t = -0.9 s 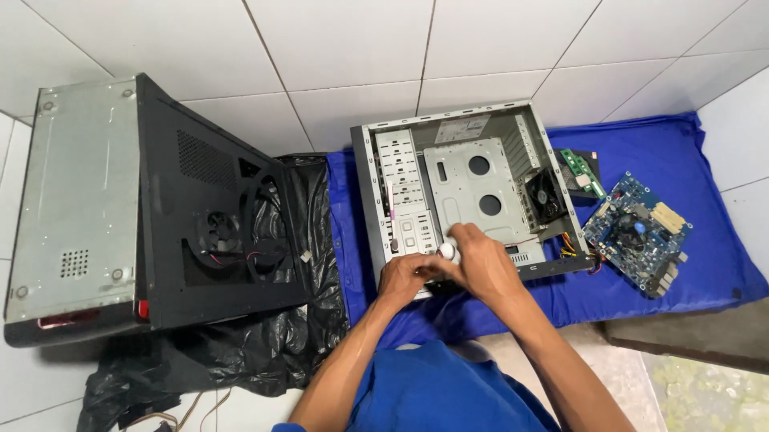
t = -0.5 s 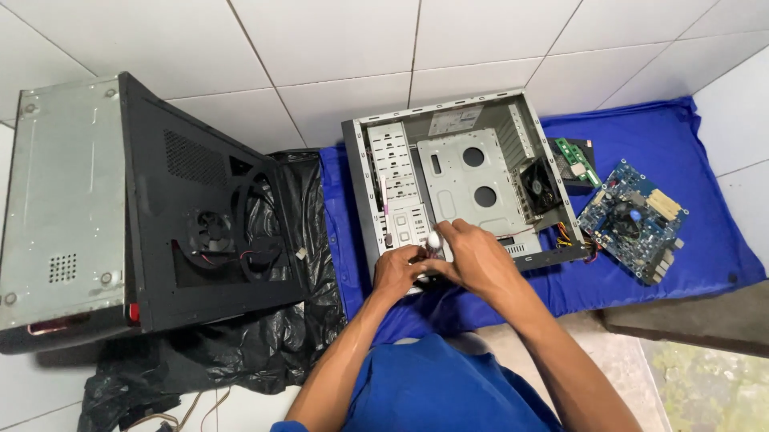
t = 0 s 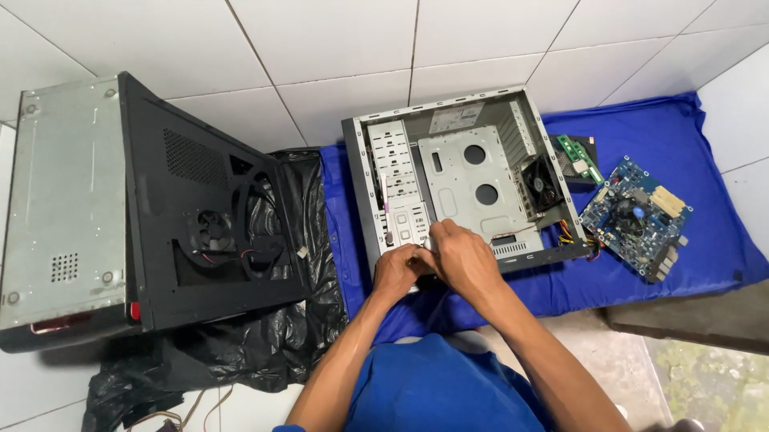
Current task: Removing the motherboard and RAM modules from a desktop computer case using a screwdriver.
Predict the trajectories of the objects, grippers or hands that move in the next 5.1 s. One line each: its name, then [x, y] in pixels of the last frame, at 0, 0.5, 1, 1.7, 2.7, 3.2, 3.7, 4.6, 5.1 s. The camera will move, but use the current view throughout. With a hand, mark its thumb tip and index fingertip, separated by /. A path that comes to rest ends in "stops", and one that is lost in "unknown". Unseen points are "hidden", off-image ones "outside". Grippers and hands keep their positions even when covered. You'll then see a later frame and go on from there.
screwdriver with American flag handle: [430, 248] [426, 247] [429, 246] [428, 248] [425, 245] [426, 246] [425, 244] [409, 240] [377, 234]
left hand: [423, 259]/[420, 265] [421, 261]/[421, 263] [420, 262]/[422, 267] [431, 261]/[433, 248] [427, 266]/[424, 250] [426, 261]/[432, 248] [421, 260]/[429, 243] [412, 255]/[407, 235] [374, 237]/[366, 226]
right hand: [423, 256]/[435, 242] [424, 254]/[433, 244] [431, 253]/[430, 238] [430, 255]/[438, 248] [423, 259]/[425, 240] [428, 253]/[427, 240] [428, 257]/[417, 236] [432, 236]/[429, 216] [429, 275]/[423, 250]

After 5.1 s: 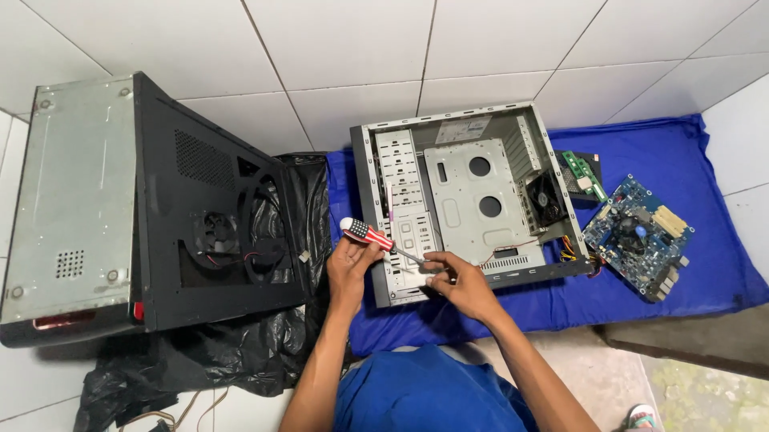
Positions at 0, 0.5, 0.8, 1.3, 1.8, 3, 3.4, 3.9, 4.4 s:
screwdriver with American flag handle: [381, 240] [364, 243] [365, 253] [357, 259] [415, 250] [468, 270] [469, 263] [495, 261] [505, 254]
left hand: [378, 243]/[370, 232] [362, 240]/[357, 237] [362, 250]/[357, 248] [355, 257]/[350, 254] [415, 242]/[408, 240] [467, 262]/[459, 262] [469, 256]/[459, 255] [491, 256]/[485, 254] [500, 256]/[498, 252]
right hand: [431, 283]/[426, 257] [460, 268]/[455, 259] [432, 262]/[432, 257] [433, 258]/[437, 259] [577, 254]/[580, 250] [587, 226]/[578, 232] [578, 219]/[565, 217] [597, 233]/[594, 229] [506, 277]/[494, 238]

